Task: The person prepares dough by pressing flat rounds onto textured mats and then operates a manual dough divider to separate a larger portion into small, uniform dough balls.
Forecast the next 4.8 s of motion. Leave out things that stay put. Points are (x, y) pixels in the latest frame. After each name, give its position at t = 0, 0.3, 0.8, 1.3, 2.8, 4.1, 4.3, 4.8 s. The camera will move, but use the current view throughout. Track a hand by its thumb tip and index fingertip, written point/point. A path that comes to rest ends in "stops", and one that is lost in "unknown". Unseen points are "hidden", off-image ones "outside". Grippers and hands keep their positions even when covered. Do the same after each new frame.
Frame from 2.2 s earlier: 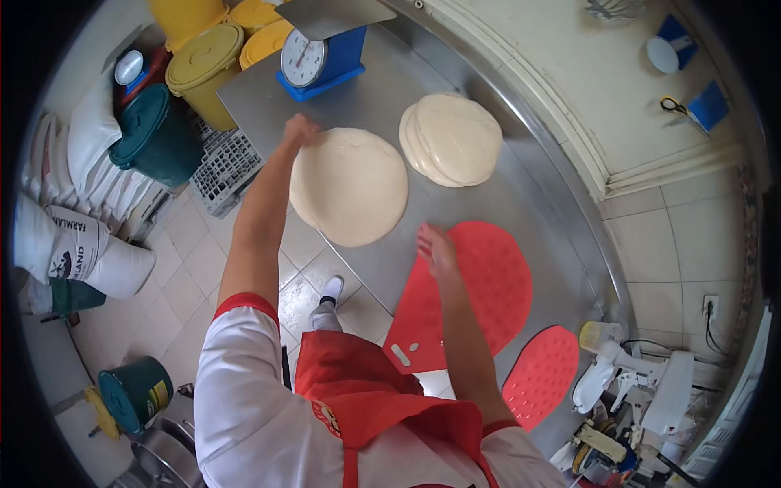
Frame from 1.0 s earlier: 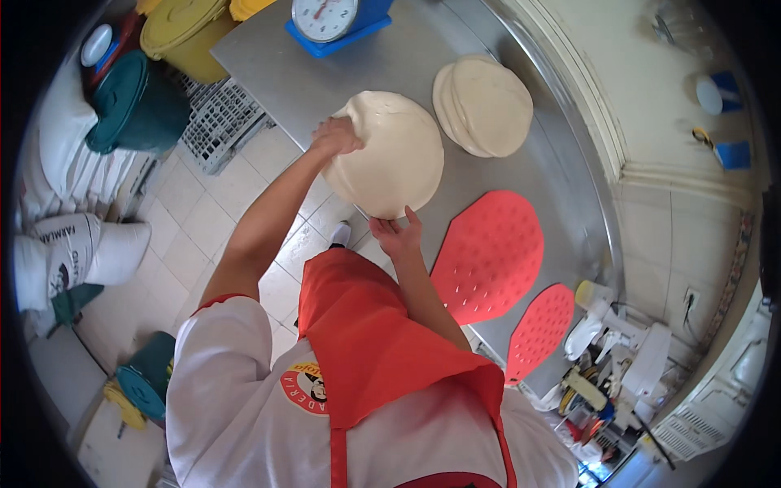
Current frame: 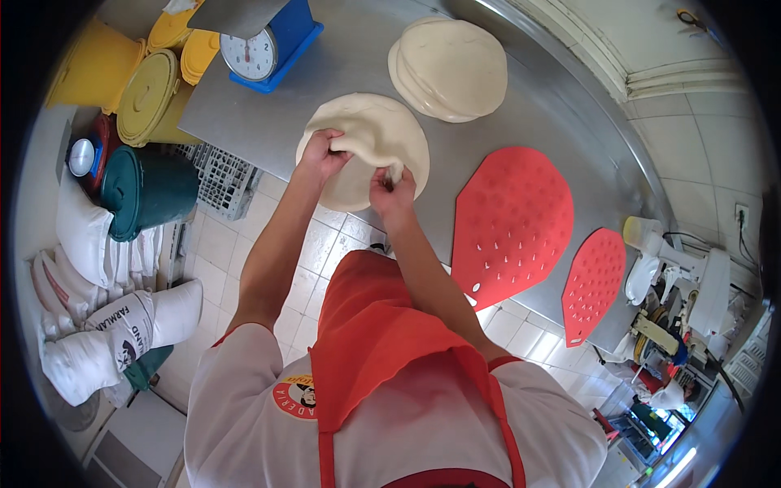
flat dough round: (369, 135) (363, 149) (479, 81) (528, 212) (521, 228) stops
flat dough round: (351, 187) (351, 187) (351, 187) (351, 187) (398, 173) (603, 307) (602, 309) (599, 302)
red textured divider plate: (594, 284) (594, 284) (594, 284) (594, 284) (594, 284) (594, 284) (600, 315) (602, 308)
left hand: (337, 129)/(347, 124) (324, 131)/(339, 128) (455, 59)/(460, 53) (501, 223)/(509, 209) (363, 188)/(381, 169) (587, 291)/(595, 274) (596, 275)/(604, 260) (602, 263)/(603, 251)
right hand: (401, 164)/(394, 161) (399, 179)/(395, 168) (539, 126)/(537, 111) (548, 254)/(547, 233) (418, 190)/(413, 165) (574, 311)/(585, 299) (586, 301)/(602, 293) (579, 294)/(598, 280)

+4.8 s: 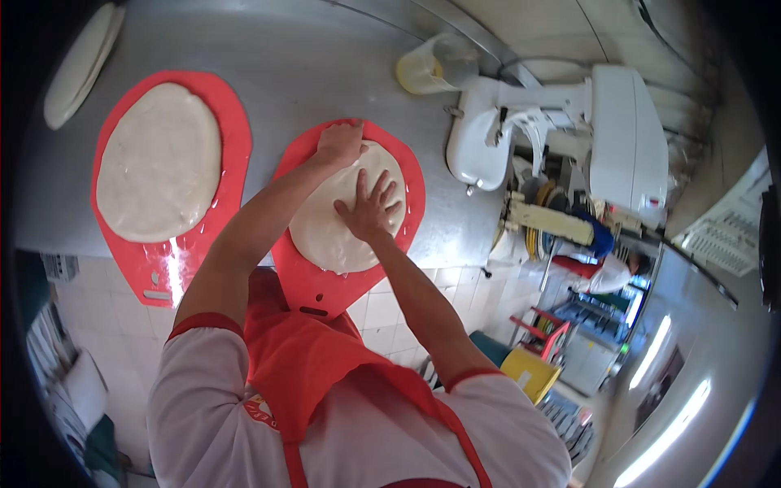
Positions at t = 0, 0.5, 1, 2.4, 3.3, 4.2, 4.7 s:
flat dough round: (348, 207) (353, 204) (369, 220) (386, 239) (373, 241) (356, 246) (350, 243)
red textured divider plate: (343, 217) (346, 225) (363, 243) (380, 249) (370, 262) (358, 259) (368, 255)
left hand: (361, 144)/(357, 124) (339, 169)/(323, 150) (331, 200)/(300, 199) (352, 185)/(333, 171) (344, 206)/(302, 198) (313, 211)/(285, 197) (330, 241)/(322, 208)
right hand: (339, 205)/(368, 172) (363, 215)/(381, 188) (351, 210)/(343, 168) (372, 229)/(383, 179) (383, 246)/(390, 211) (357, 231)/(330, 188) (366, 250)/(377, 218)

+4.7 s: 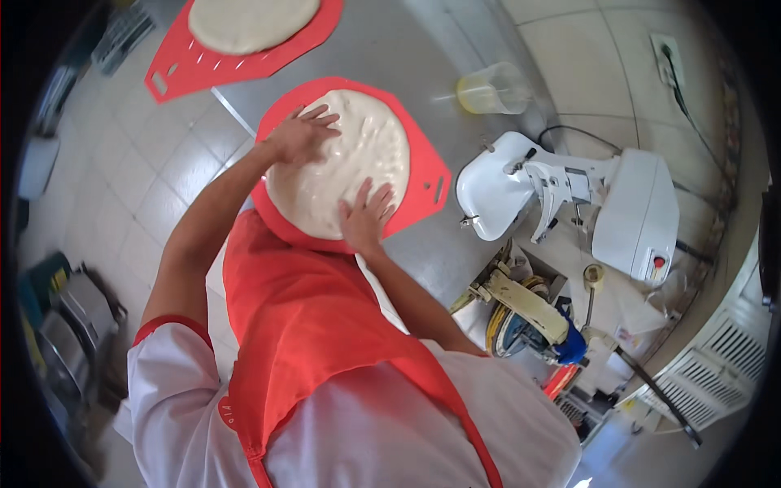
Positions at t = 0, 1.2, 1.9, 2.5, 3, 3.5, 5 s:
flat dough round: (338, 165) (326, 137) (351, 141) (333, 136) (358, 138) (351, 132) (353, 127)
red textured divider plate: (349, 167) (335, 149) (349, 152) (329, 147) (354, 149) (352, 145) (352, 141)
left hand: (320, 163)/(336, 132) (325, 138)/(336, 104) (392, 133)/(397, 108) (366, 162)/(380, 134) (293, 109)/(287, 89) (286, 121)/(286, 93) (297, 94)/(304, 79)
right hand: (341, 204)/(371, 181) (353, 104)/(376, 84) (327, 166)/(360, 152) (420, 150)/(419, 142) (344, 192)/(352, 165) (315, 151)/(326, 124) (359, 97)/(366, 76)

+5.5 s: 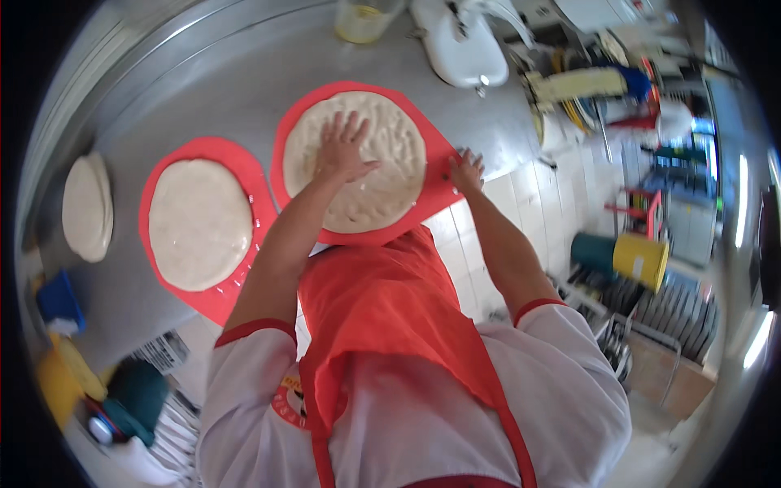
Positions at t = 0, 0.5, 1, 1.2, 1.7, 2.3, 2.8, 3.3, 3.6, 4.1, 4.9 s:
flat dough round: (200, 224) (200, 224) (200, 224) (200, 224) (200, 224) (200, 224) (200, 224) (200, 224) (200, 224) (190, 243) (193, 240)
flat dough round: (354, 161) (363, 162) (367, 163) (333, 171) (418, 197) (557, 203) hidden hidden hidden hidden hidden
red textured divider plate: (209, 229) (209, 229) (209, 229) (209, 229) (209, 229) (209, 229) (209, 229) (209, 229) (209, 229) (202, 257) (193, 247)
red textured divider plate: (364, 163) (379, 168) (382, 168) (347, 174) (429, 206) (563, 208) (564, 137) (555, 130) (555, 130) hidden hidden
left hand: (379, 142)/(361, 108) (424, 174)/(416, 140) (425, 220)/(394, 194) (358, 258)/(343, 226) (320, 215)/(321, 222) (533, 171)/(526, 175) (530, 138)/(522, 145) (467, 154)/(467, 157) (301, 265)/(297, 267) (187, 246)/(176, 249) (166, 211)/(156, 222)
right hand: (455, 158)/(472, 149) (461, 178)/(456, 191) (451, 176)/(446, 184) (425, 172)/(418, 179) (493, 229)/(487, 229) (578, 263)/(571, 266) (575, 152)/(568, 151) (546, 165)/(539, 166) (476, 208)/(474, 206) (229, 227)/(222, 211) (204, 232)/(179, 201)

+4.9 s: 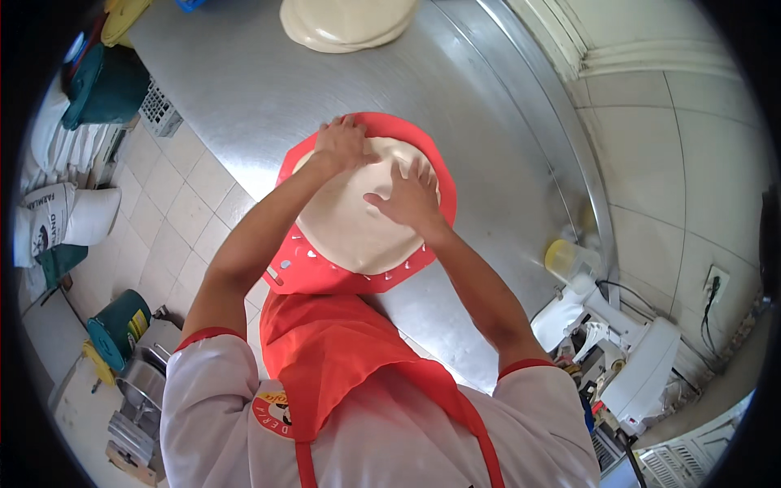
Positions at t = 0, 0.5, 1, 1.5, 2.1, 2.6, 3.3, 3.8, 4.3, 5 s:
flat dough round: (366, 206) (371, 221) (373, 217) (380, 234) (364, 222) (361, 225) (374, 213) (377, 208) (375, 211) (374, 204)
red textured divider plate: (359, 209) (351, 221) (352, 218) (371, 216) (350, 212) (354, 216) (373, 210) (383, 207) (376, 209) (376, 209)
left hand: (377, 147)/(355, 127) (385, 176)/(373, 151) (343, 201)/(329, 188) (379, 185)/(371, 168) (326, 189)/(301, 174) (324, 180)/(306, 163) (342, 180)/(313, 162) (373, 171)/(363, 136) (346, 173)/(326, 153) (407, 156)/(406, 126)
right hand: (369, 206)/(389, 159) (358, 232)/(383, 192) (376, 201)/(393, 168) (367, 246)/(405, 210) (349, 207)/(361, 167) (345, 237)/(350, 185) (368, 245)/(389, 212) (367, 218)/(393, 177) (372, 204)/(385, 160) (382, 192)/(418, 164)

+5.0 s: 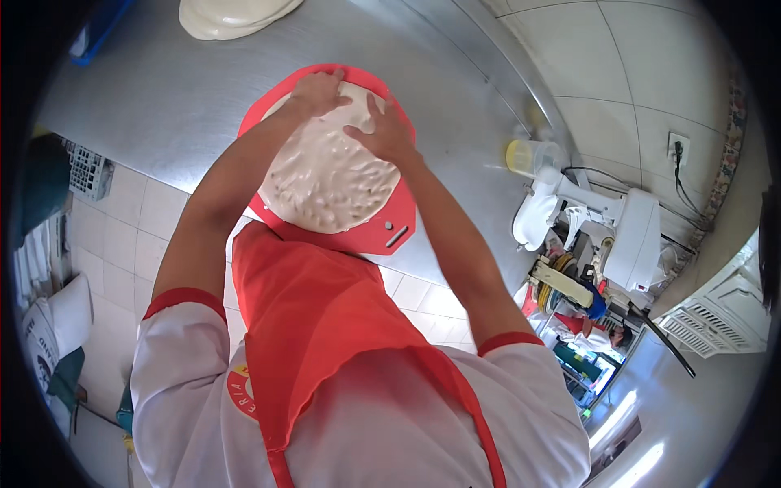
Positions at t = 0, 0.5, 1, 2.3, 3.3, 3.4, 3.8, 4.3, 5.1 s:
flat dough round: (330, 160) (326, 154) (339, 135) (339, 132) (345, 128) (346, 129) (342, 135) (350, 136) (346, 128)
red textured divider plate: (333, 163) (327, 156) (335, 149) (331, 144) (337, 143) (338, 142) (337, 145) (346, 146) (336, 145)
left hand: (348, 102)/(338, 75) (313, 91)/(290, 74) (363, 102)/(363, 79) (282, 81)/(285, 69) (348, 80)/(340, 59) (371, 138)/(373, 99) (355, 126)/(354, 92) (379, 143)/(380, 104) (382, 184)/(386, 151)
right hand: (336, 143)/(361, 107) (315, 152)/(315, 105) (342, 177)/(371, 152) (354, 159)/(332, 134) (333, 140)/(350, 108) (348, 149)/(366, 123) (341, 148)/(363, 124) (347, 156)/(361, 136) (320, 228)/(306, 231)

